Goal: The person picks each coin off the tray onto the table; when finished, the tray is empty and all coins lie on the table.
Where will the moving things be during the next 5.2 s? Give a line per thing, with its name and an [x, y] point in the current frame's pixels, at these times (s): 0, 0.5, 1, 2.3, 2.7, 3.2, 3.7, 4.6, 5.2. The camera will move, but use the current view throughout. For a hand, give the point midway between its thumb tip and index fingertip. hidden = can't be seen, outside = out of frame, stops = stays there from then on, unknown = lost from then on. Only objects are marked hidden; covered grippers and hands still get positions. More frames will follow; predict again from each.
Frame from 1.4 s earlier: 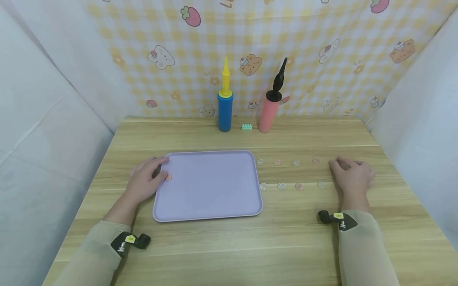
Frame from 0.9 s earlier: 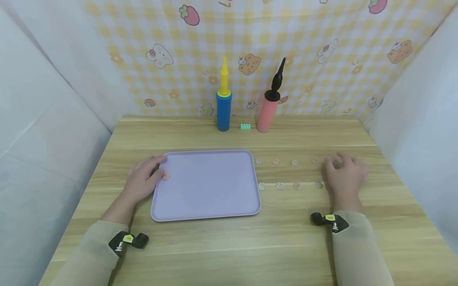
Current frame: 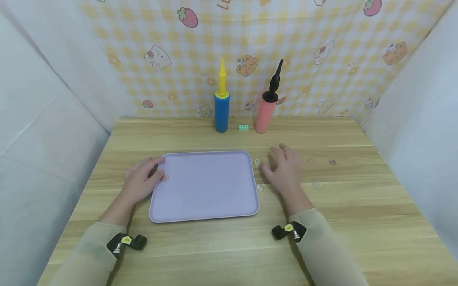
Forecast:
pinkish copper coin: [165, 177] [165, 177] [165, 177] [165, 177] hidden hidden hidden hidden [159, 187]
right hand: [266, 156] [237, 158] [222, 167] [163, 179] [156, 179] [159, 182] [157, 185] [152, 185] [152, 185]

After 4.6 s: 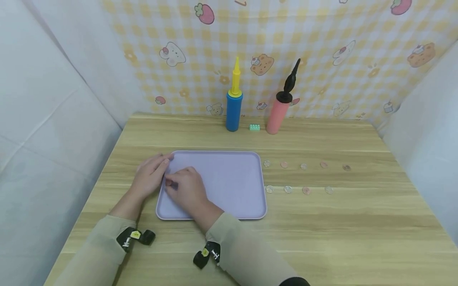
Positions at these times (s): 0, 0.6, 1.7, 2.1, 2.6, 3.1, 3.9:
pinkish copper coin: hidden [169, 184] [198, 180] [236, 176] [290, 174] [326, 179] hidden
right hand: [162, 181] [162, 182] [192, 182] [231, 176] [285, 177] [322, 181] unknown

